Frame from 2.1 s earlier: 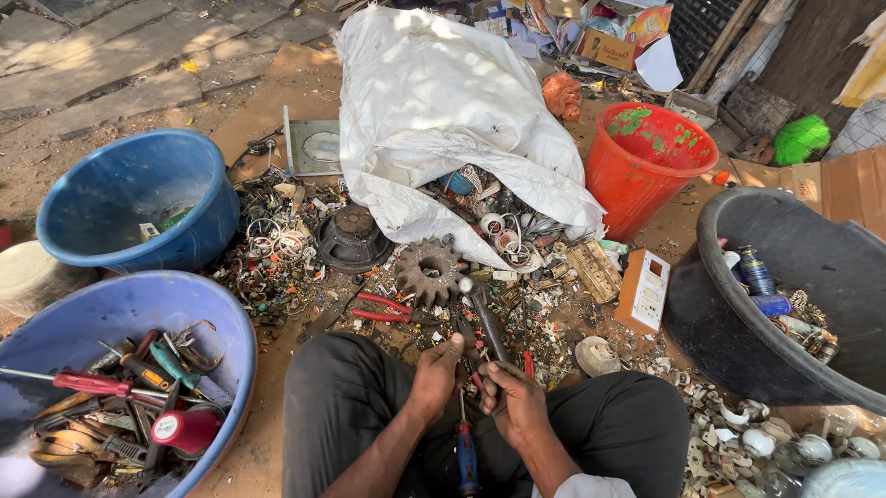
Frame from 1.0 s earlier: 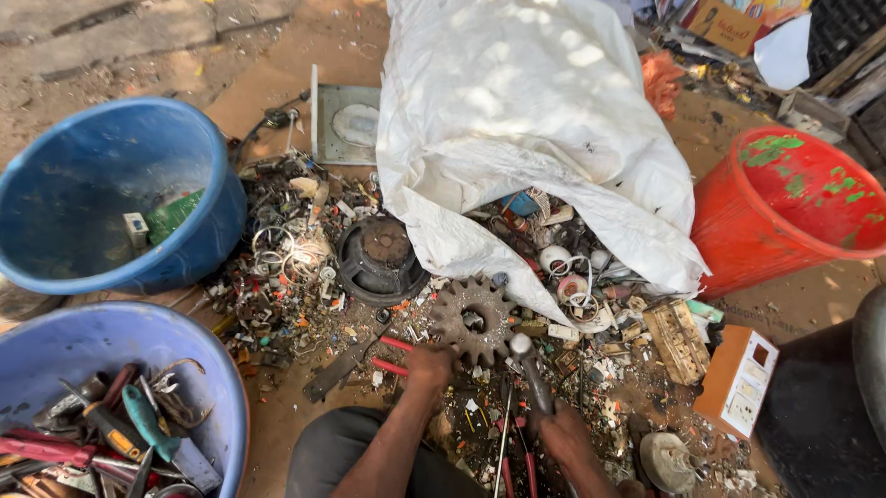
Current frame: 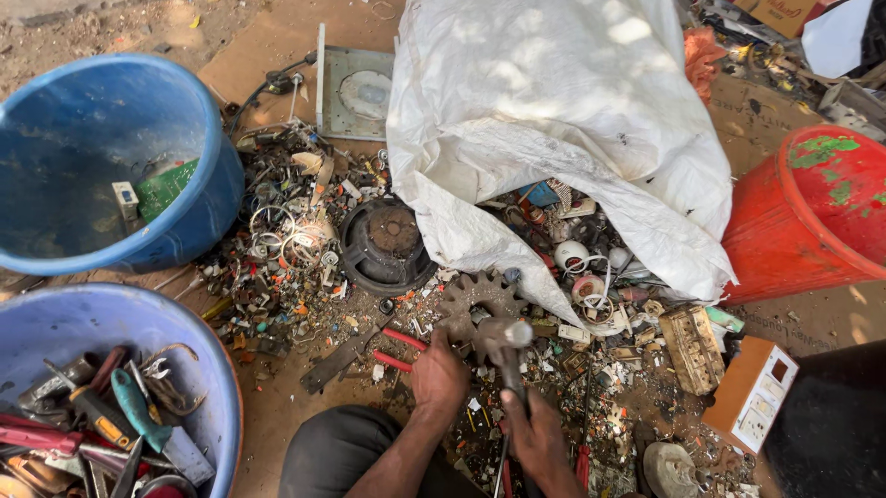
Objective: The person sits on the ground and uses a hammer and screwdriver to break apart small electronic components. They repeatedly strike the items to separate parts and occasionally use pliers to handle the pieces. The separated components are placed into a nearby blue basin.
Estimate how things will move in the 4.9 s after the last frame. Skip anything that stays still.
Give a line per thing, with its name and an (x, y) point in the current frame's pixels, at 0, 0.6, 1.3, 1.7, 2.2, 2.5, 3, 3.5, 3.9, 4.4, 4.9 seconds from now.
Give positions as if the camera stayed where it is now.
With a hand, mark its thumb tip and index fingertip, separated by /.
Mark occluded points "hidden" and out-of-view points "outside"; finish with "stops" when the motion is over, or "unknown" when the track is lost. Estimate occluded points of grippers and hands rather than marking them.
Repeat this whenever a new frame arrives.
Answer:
hammer: (509, 371) (536, 378) (502, 363) (506, 372) (537, 375) (534, 418) stops
small dark electronic component: hidden hidden hidden hidden hidden hidden (500, 393) (519, 404) (513, 417) (509, 433) (535, 445)
left hand: (449, 354)/(445, 333) (447, 360)/(442, 332) (457, 354)/(450, 337) (455, 358)/(452, 343) (451, 354)/(451, 341) (452, 351)/(455, 339) (493, 396)/(494, 383) (514, 408)/(515, 391) (504, 410)/(498, 409) (502, 419)/(500, 440) (540, 447)/(543, 432)
right hand: (509, 395)/(508, 410) (528, 400)/(517, 409) (504, 380)/(504, 394) (504, 394)/(505, 406) (534, 397)/(518, 412) (514, 409)/(509, 424) (518, 389)/(514, 380) (521, 412)/(512, 410) (520, 435)/(518, 429) (520, 441)/(516, 435) (543, 457)/(541, 449)

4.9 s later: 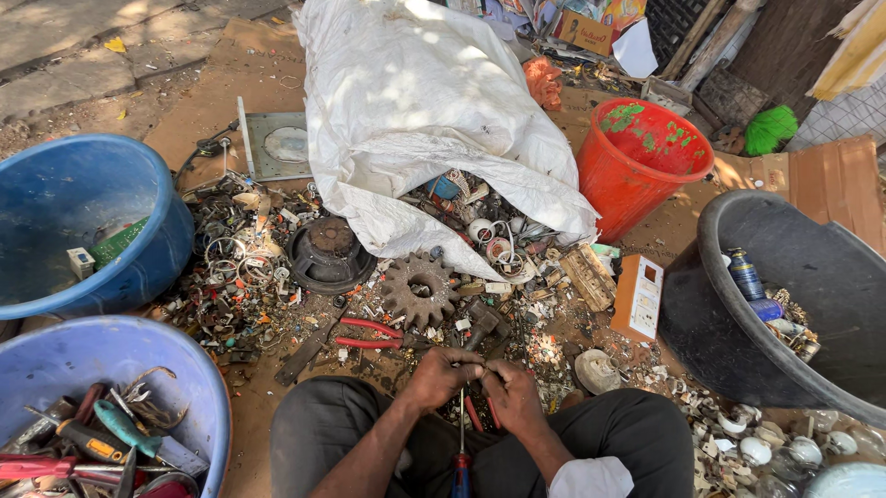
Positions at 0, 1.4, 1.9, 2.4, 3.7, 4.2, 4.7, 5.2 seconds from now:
hammer: (475, 340) (475, 340) (470, 345) (473, 345) (476, 330) (478, 314) (468, 321) (469, 316)
small dark electronic component: (479, 368) (389, 324) (413, 336) (433, 341) (410, 320) hidden hidden hidden
left hand: (483, 368)/(485, 359) (346, 304)/(393, 300) (376, 307)/(416, 304) (434, 341)/(437, 333) (404, 329)/(393, 317) (407, 325)/(398, 314) stops

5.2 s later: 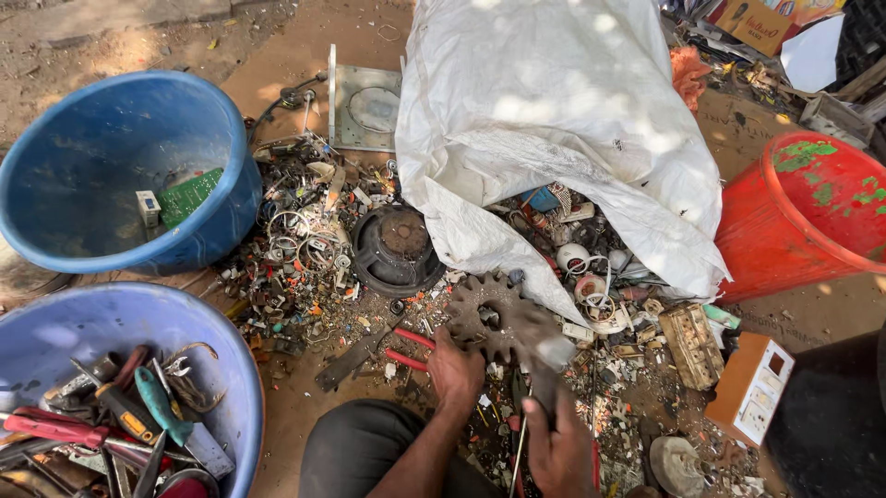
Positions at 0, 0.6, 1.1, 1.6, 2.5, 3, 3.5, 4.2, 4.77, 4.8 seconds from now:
hammer: (544, 380) (558, 386) (535, 419) (514, 434) stops
small dark electronic component: hidden hidden (470, 347) (505, 386) (501, 380) (509, 389) (507, 386) hidden hidden hidden
left hand: (465, 348)/(454, 335) (469, 351)/(457, 335) (474, 349)/(473, 336) (497, 390)/(497, 375) (498, 374)/(502, 359) (505, 393)/(507, 386) (504, 386)/(503, 384) (450, 326)/(459, 331) (429, 316)/(443, 327) (431, 315)/(445, 327)
right hand: (534, 403)/(546, 377) (542, 405)/(557, 376) (526, 412)/(525, 415) (526, 396)/(525, 385) (516, 394)/(513, 383) (516, 397)/(512, 393) (518, 393)/(510, 388) (515, 388)/(513, 376) (510, 328)/(508, 315) (505, 327)/(503, 314)

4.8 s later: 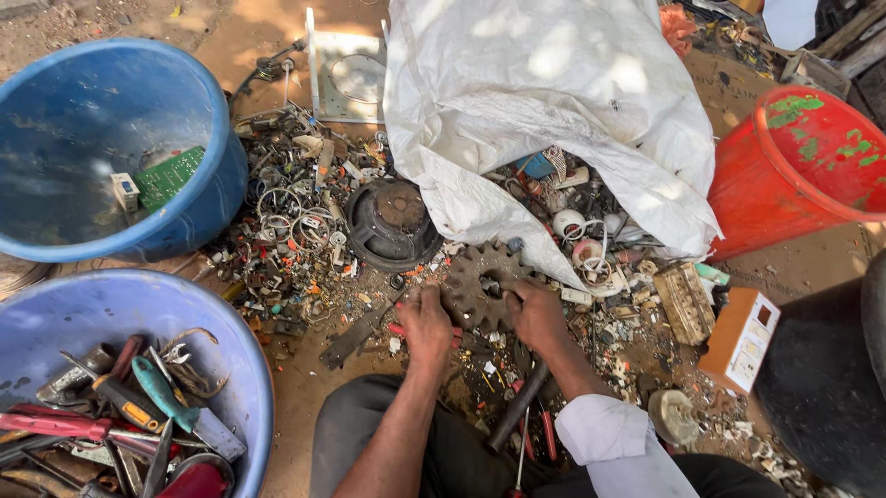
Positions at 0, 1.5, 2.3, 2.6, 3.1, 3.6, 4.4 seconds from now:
left hand: (432, 287)/(446, 299) (545, 488)/(545, 487) outside outside/(771, 496) (486, 341)/(479, 335) (459, 333)/(450, 320) (456, 337)/(440, 323)
right hand: (506, 296)/(503, 284) outside outside outside outside (653, 365)/(664, 346) (645, 247)/(642, 234)

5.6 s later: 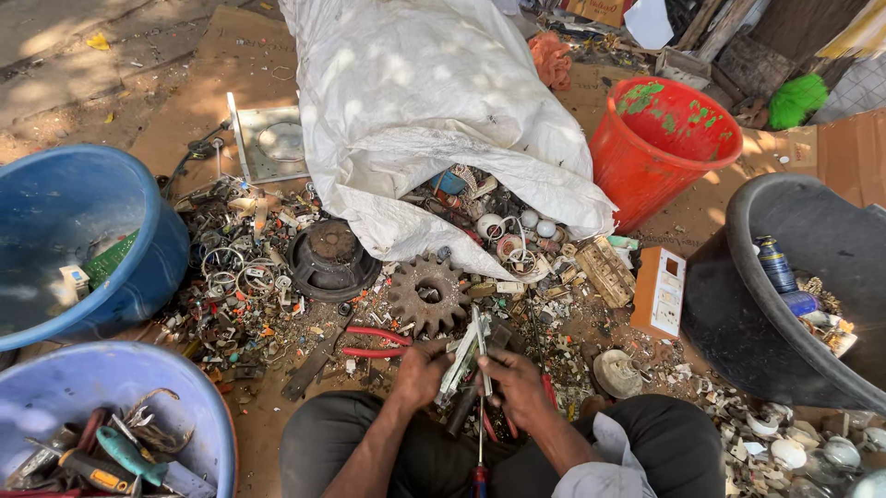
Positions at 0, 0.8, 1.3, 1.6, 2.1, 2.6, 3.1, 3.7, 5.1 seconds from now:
bundle of white and metal strips: (464, 354) (473, 340) (463, 345) (466, 351) (456, 357) (452, 360) (462, 365) (468, 361) (429, 360)
left hand: (452, 361)/(451, 349) (464, 362)/(455, 322) (460, 353)/(461, 347) (466, 355)/(465, 350) (455, 345)/(448, 344) (464, 344)/(459, 350) (465, 349)/(460, 343) (461, 360)/(458, 345) (433, 336)/(438, 346)
right hand: (480, 361)/(473, 361) (474, 360)/(471, 351) (461, 368)/(464, 359) (468, 356)/(471, 365) (474, 351)/(468, 362) (470, 354)/(462, 365) (476, 352)/(465, 364) (475, 352)/(478, 365) (487, 345)/(480, 347)

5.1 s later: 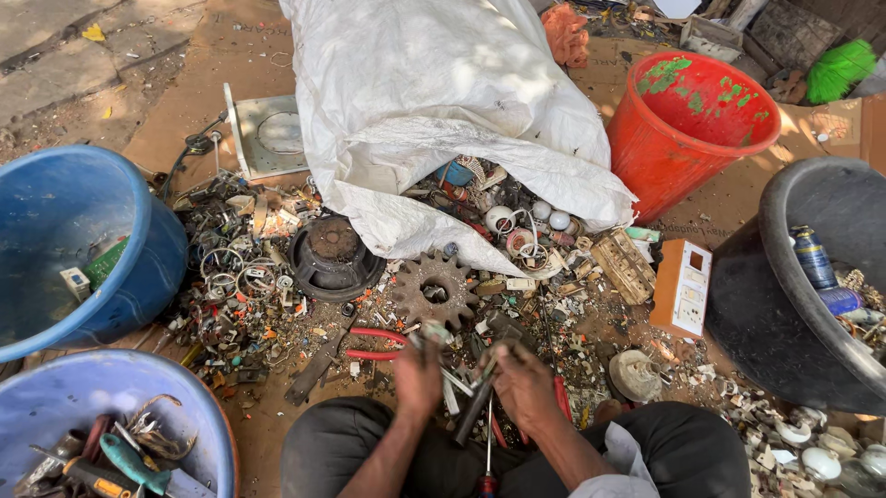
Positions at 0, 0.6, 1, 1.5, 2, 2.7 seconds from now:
bundle of white and metal strips: (438, 362) (433, 365) (448, 364) (448, 368) (407, 359) (452, 363)
left hand: (442, 337)/(447, 347) (410, 330)/(420, 334) (430, 338)/(393, 333) (432, 346)/(432, 341) (396, 336)/(406, 324) (422, 349)/(419, 334)
right hand: (499, 349)/(490, 352) (508, 342)/(496, 336) (477, 374)/(479, 376) (478, 381)/(487, 379) (534, 351)/(529, 358) (502, 362)/(490, 352)

